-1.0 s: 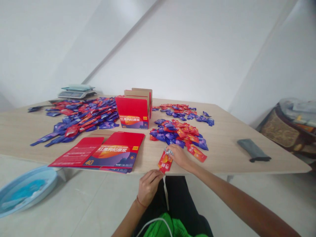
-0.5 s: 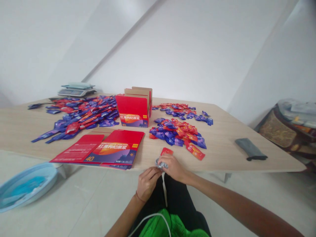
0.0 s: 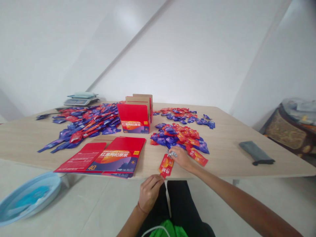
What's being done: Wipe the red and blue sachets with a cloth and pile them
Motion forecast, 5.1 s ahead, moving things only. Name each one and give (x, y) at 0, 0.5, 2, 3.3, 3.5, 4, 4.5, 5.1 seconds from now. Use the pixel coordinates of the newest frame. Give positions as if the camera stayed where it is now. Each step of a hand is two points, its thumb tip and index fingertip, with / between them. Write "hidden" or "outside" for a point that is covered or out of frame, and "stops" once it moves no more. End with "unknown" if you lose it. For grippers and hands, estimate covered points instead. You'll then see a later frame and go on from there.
small grey-white cloth: (172, 153) (224, 149) (230, 153) stops
red sachet: (166, 165) (170, 159) (192, 151) (199, 153) (198, 152) (200, 149) (193, 154) (193, 159)
left hand: (162, 182)/(166, 182) (175, 169)/(175, 162) (189, 154)/(195, 152) (198, 150)/(193, 153) (195, 150)/(193, 152) (194, 149)/(195, 149) (194, 149)/(186, 152) (187, 148)/(186, 150)
right hand: (173, 155)/(169, 154) (221, 148)/(220, 147) (229, 153)/(226, 151) stops

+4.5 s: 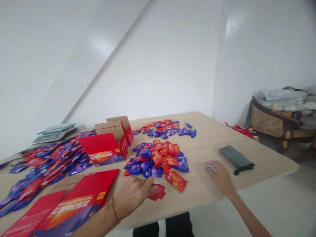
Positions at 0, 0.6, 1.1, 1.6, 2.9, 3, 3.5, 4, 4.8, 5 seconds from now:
red sachet: (156, 192) (161, 196) (162, 209) (169, 203) (171, 210) (167, 200) (164, 198) (172, 216) (171, 212) (159, 182)
left hand: (155, 186)/(150, 189) (153, 182)/(153, 185) (159, 191)/(156, 198) (158, 205)/(154, 208) (157, 206)/(158, 211) (154, 203)/(155, 209) (151, 202)/(153, 206) (158, 216)/(155, 219) (152, 216)/(152, 221) (154, 195)/(149, 198)

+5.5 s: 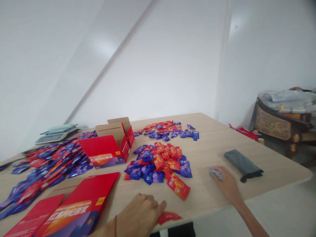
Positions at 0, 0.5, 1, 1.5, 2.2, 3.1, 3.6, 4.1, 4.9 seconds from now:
small grey-white cloth: (216, 174) (216, 174) (216, 174) (216, 173) (216, 174) (215, 174) (214, 173) (190, 177) (145, 201)
red sachet: (168, 217) outside (149, 161) (147, 151) hidden hidden hidden hidden hidden
blue sachet: hidden hidden hidden hidden (166, 137) (159, 143) (139, 212) (137, 211) (135, 218)
left hand: (157, 218)/(163, 211) outside (141, 163)/(145, 162) (144, 158)/(146, 158) (169, 139)/(169, 136) (159, 135)/(159, 137) (138, 195)/(142, 191) outside/(144, 232) outside
right hand: (213, 173)/(212, 170) (213, 173)/(212, 170) (213, 173)/(212, 170) (213, 172)/(213, 170) (212, 173)/(212, 171) (213, 172)/(212, 170) (213, 175)/(209, 167) (186, 178)/(185, 173) (145, 204)/(140, 204)

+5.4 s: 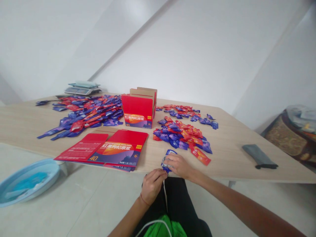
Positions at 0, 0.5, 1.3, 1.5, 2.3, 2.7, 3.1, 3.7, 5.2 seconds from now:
small grey-white cloth: (165, 165) (182, 143) (165, 166) (166, 158) (170, 155) (198, 143) (227, 155) stops
blue sachet: (169, 160) (169, 161) (165, 167) (165, 166) (167, 164) (171, 162) (165, 161) (171, 158) (197, 118)
left hand: (164, 176)/(169, 176) (166, 177)/(169, 176) (161, 178)/(166, 175) (161, 178)/(166, 176) (162, 178)/(166, 175) (165, 178)/(167, 174) (180, 165)/(177, 157) (184, 170)/(178, 160) (192, 120)/(191, 123)
right hand: (167, 166)/(162, 165) (179, 143)/(176, 140) (165, 165)/(161, 165) (166, 164)/(163, 164) (170, 158)/(166, 158) (197, 143)/(194, 140) (225, 153)/(222, 152) stops

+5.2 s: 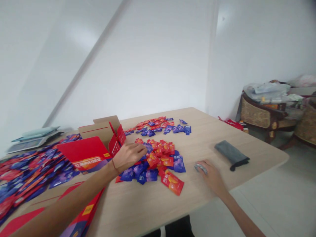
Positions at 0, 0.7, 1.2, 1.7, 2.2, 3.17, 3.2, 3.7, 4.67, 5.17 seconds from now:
blue sachet: (147, 149) (142, 141) (141, 153) (143, 154) (149, 155) (152, 158) stops
blue sachet: hidden hidden hidden hidden hidden hidden hidden hidden (171, 127) (163, 147)
left hand: (143, 152)/(146, 153) (141, 142)/(141, 144) (139, 159)/(140, 160) (141, 164)/(144, 163) (147, 165)/(149, 164) (150, 220)/(162, 211) (149, 221)/(161, 211) (152, 222)/(163, 211) (173, 130)/(171, 127) unknown

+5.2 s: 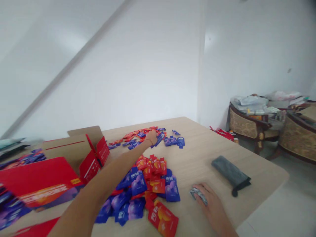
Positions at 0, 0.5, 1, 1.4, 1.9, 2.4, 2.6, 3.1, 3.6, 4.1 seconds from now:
small grey-white cloth: (198, 194) (201, 195) (202, 196) outside outside outside outside outside outside outside
blue sachet: (153, 166) outside outside outside outside outside outside outside outside outside
right hand: (196, 193)/(192, 188) (198, 196)/(195, 189) (198, 198)/(198, 190) outside outside outside outside outside outside outside

